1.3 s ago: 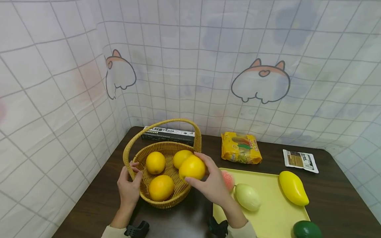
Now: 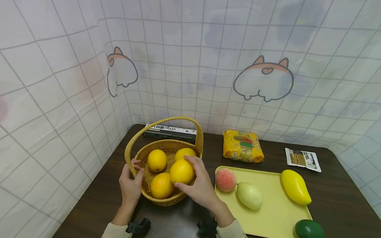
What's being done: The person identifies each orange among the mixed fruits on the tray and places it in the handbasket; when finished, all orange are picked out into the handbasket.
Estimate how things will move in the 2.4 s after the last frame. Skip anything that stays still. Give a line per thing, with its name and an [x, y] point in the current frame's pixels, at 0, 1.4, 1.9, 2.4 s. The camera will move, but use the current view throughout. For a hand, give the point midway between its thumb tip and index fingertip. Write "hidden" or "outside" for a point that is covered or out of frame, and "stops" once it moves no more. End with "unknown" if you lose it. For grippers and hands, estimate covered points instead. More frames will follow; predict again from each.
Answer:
right hand: [180, 168] [179, 172] [185, 167] [192, 163]

